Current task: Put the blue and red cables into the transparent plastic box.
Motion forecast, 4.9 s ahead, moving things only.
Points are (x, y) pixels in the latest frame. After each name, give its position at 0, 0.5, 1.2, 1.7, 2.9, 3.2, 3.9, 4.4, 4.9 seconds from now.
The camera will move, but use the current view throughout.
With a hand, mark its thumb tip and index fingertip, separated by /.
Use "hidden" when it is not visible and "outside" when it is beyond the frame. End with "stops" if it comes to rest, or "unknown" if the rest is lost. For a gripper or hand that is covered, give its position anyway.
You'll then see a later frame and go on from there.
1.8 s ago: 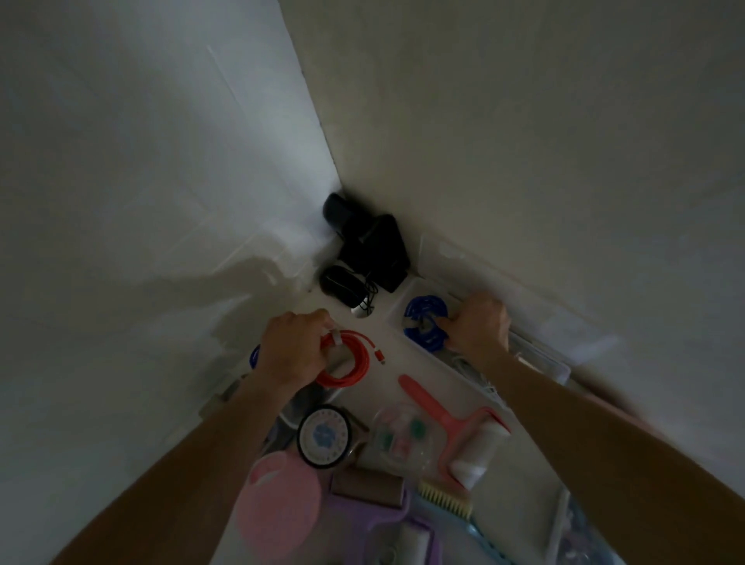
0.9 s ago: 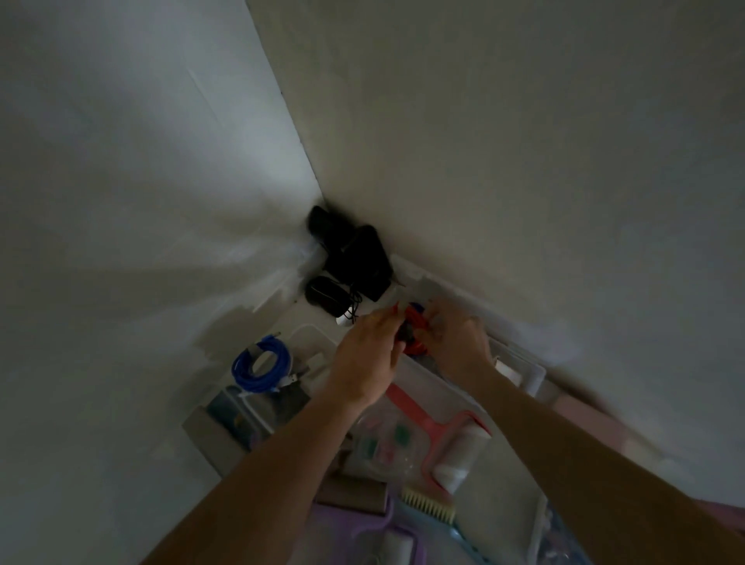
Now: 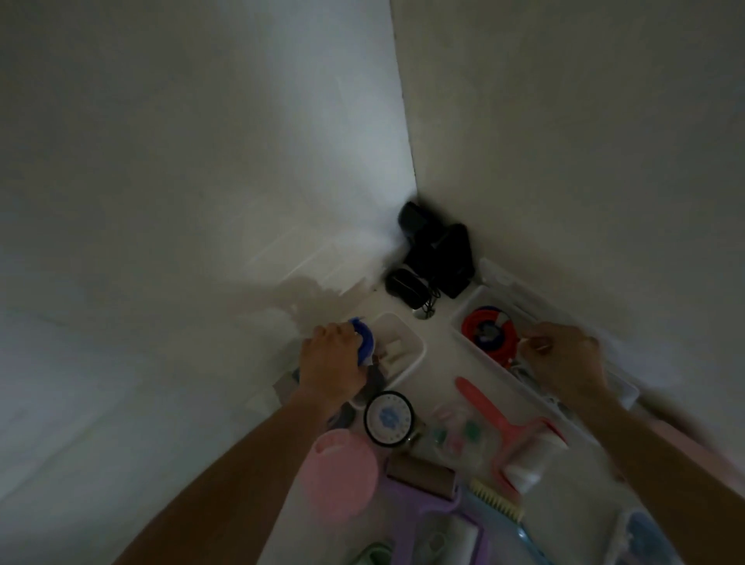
coiled blue cable: (357, 341) (371, 300) (515, 337) (509, 333) (520, 327) stops
coiled white cable: hidden (360, 344) (360, 344) (360, 344) (558, 370) (561, 359) (526, 342) stops
long transparent plastic box: (542, 362) (542, 362) (542, 362) (542, 362) (542, 362) (542, 362) (542, 362) (542, 362) (542, 346)
left hand: (363, 360)/(348, 334) (378, 310)/(369, 316) (485, 320)/(482, 300) (502, 357)/(509, 345) (535, 352)/(543, 353) (527, 334)/(527, 315) (514, 371)/(514, 327) (516, 362)/(518, 318) (506, 347)/(517, 316)
right hand: (529, 341)/(522, 335) (543, 335)/(528, 330) (530, 345)/(543, 319) (526, 344)/(533, 344) (605, 366)/(599, 338) (591, 359)/(596, 338) (543, 339)/(544, 321) (536, 368)/(538, 356) (528, 382)/(541, 353)

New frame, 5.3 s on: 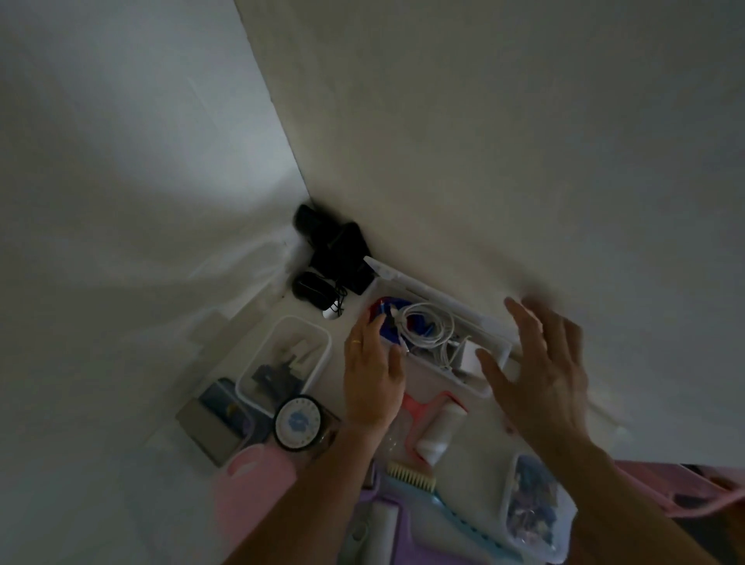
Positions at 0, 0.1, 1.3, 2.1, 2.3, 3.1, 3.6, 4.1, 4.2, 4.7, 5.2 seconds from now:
coiled red cable: (376, 312) (376, 312) hidden hidden hidden hidden (345, 312) outside outside hidden hidden
coiled blue cable: (396, 319) (396, 319) (396, 319) (396, 319) (396, 319) (396, 319) (370, 293) hidden outside outside outside
coiled white cable: (425, 325) (425, 325) (425, 325) (425, 325) (425, 325) (425, 325) (426, 296) hidden outside outside outside
long transparent plastic box: (431, 331) (431, 331) (434, 330) (434, 328) (433, 328) (438, 332) (436, 319) hidden outside outside outside
left hand: (393, 341)/(381, 314) (382, 341)/(379, 329) (410, 330)/(412, 342) (415, 338)/(413, 347) (404, 328)/(403, 337) (371, 305)/(367, 300) (334, 287)/(325, 293) unknown
right hand: (484, 353)/(512, 308) (477, 355)/(498, 313) (466, 390)/(475, 371) (461, 393)/(468, 385) (459, 389)/(468, 372) (481, 364)/(515, 350) (513, 350)/(567, 308) outside outside outside outside/(73, 524)

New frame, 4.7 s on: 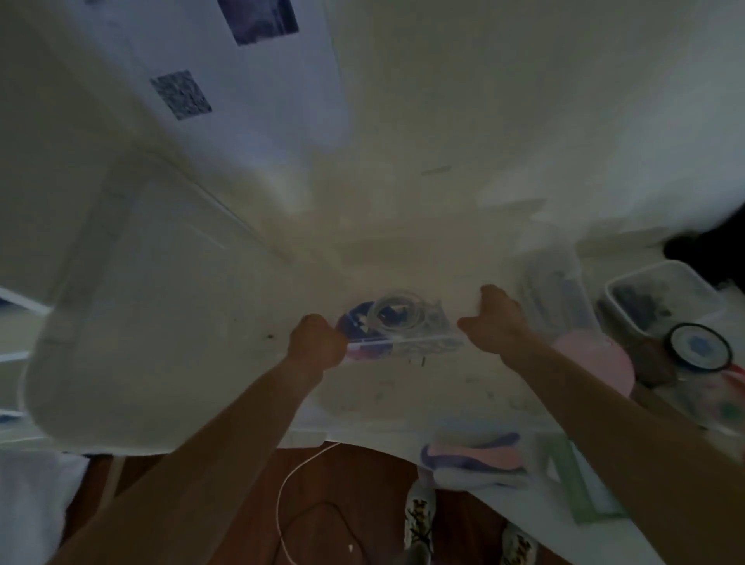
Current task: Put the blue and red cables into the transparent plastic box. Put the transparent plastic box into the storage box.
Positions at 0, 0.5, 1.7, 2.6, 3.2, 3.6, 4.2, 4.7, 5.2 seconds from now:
coiled blue cable: (365, 325) (362, 311) stops
long transparent plastic box: (404, 323) (390, 309) (396, 306) stops
clear container with white rim: (663, 298) (663, 298) (663, 298) (726, 261) (706, 179) (480, 280) (501, 318) (512, 328) (512, 328)
small clear container of stationery: (556, 294) (556, 294) (556, 294) (556, 294) (556, 294) (556, 294) (556, 294) (564, 294) (572, 295)
left hand: (343, 334)/(323, 336) (344, 331)/(326, 316) outside/(722, 341) (706, 252)/(692, 242) (616, 184)/(638, 148) (429, 259)/(435, 238) (486, 329)/(492, 316) (569, 262)/(561, 251) (620, 251)/(608, 251)
right hand: (464, 322)/(478, 308) (426, 321)/(464, 286) outside outside outside (518, 301)/(516, 309) (498, 345)/(501, 344) (611, 283)/(612, 274) (601, 290)/(622, 290)

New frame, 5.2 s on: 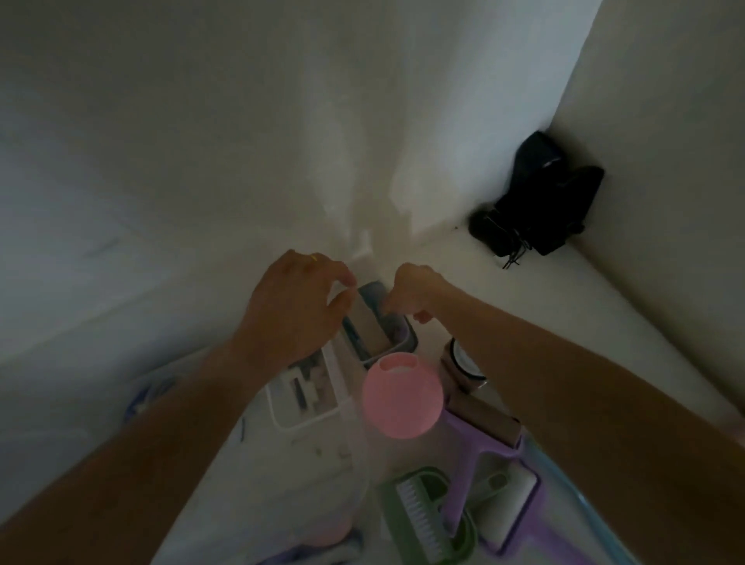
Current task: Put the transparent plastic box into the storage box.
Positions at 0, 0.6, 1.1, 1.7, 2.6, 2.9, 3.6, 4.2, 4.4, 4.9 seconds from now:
gray-blue container lid: (393, 344) (387, 319) (389, 316) (487, 230) (461, 269) (461, 268) (483, 237) (218, 361) (189, 422) (285, 370)
small clear container of stationery: (370, 317) (458, 282) (476, 280) (503, 291) (468, 292) (466, 288) (482, 251) (212, 388) (183, 444) (280, 387)
left hand: (349, 286)/(348, 284) (394, 288)/(377, 278) (423, 308)/(367, 286) (484, 213)/(498, 219) (447, 285)/(424, 264) (435, 268)/(425, 263) (458, 218)/(443, 233) (91, 362)/(145, 375) (57, 436)/(98, 428) (192, 424)/(210, 418)
right hand: (388, 308)/(405, 304) (501, 280)/(502, 276) (507, 265)/(507, 258) (477, 228)/(478, 217) (457, 311)/(479, 258) (453, 306)/(477, 256) (488, 284)/(494, 216) (198, 378)/(237, 337) (143, 454)/(191, 422) (281, 420)/(283, 411)

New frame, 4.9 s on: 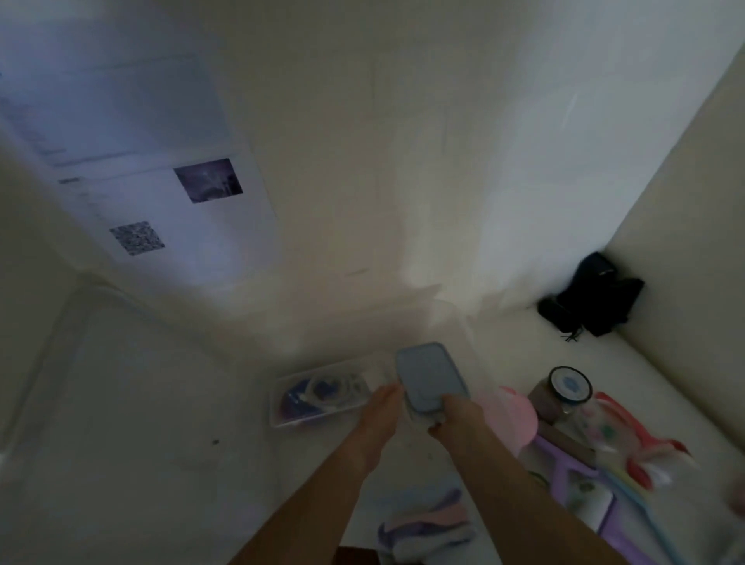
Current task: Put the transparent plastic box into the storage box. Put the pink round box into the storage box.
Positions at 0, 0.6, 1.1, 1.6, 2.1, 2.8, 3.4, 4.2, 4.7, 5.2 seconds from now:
jar with black-rimmed white lid: (568, 387) (568, 387) (568, 387) (569, 388) (614, 323) (363, 431) (452, 434) (456, 434) stops
pink round box: (508, 419) (508, 419) (508, 419) (508, 419) (508, 419) (508, 419) (508, 419) (508, 419) (500, 413) (562, 322)
left hand: (403, 387)/(410, 387) (418, 375)/(418, 370) (611, 407)/(592, 372) (601, 412)/(552, 364) (662, 362)/(616, 316) (384, 463)/(357, 421) (449, 459)/(451, 445) (569, 426)/(539, 381) (506, 408)/(513, 414) (555, 343)/(525, 319)
right hand: (440, 405)/(438, 401) (459, 392)/(456, 384) (625, 428)/(625, 420) (636, 434)/(636, 428) (666, 326)/(658, 319) (359, 430)/(373, 426) (458, 424)/(467, 423) (613, 471)/(618, 452) (520, 406)/(516, 384) (594, 321)/(587, 299)

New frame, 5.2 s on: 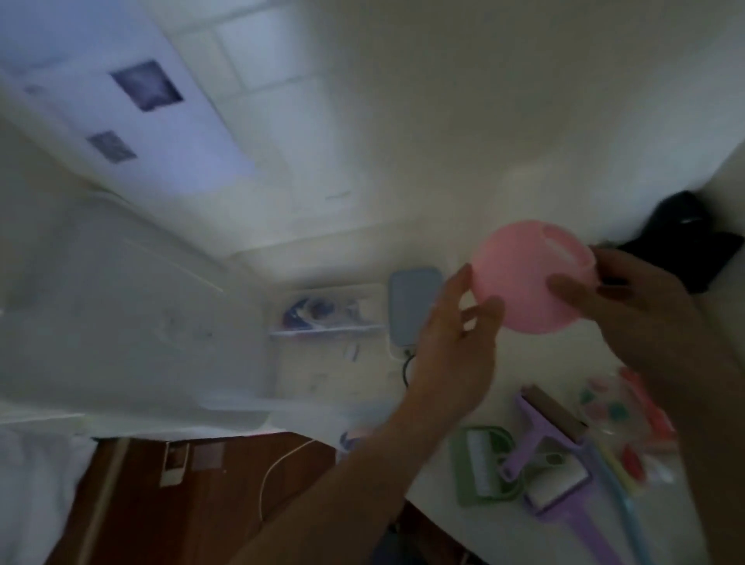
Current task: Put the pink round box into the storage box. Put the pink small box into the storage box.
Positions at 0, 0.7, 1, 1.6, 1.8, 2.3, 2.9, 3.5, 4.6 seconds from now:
pink round box: (533, 276) (294, 362) stops
small pink square box: outside outside outside outside outside outside outside outside (389, 297)
clear box of colorful clips: outside outside outside outside outside outside outside outside (367, 337)
left hand: (491, 298)/(474, 265) (260, 370)/(269, 357) (266, 356)/(273, 344) (603, 446)/(600, 416) (634, 465)/(620, 436) (726, 504)/(712, 475) outside/(736, 520) outside (325, 273)/(337, 288)
right hand: (551, 278)/(563, 250) (290, 361)/(311, 351) (291, 353)/(307, 338) (624, 488)/(641, 482) (672, 519)/(698, 511) outside outside outside (351, 290)/(357, 280)

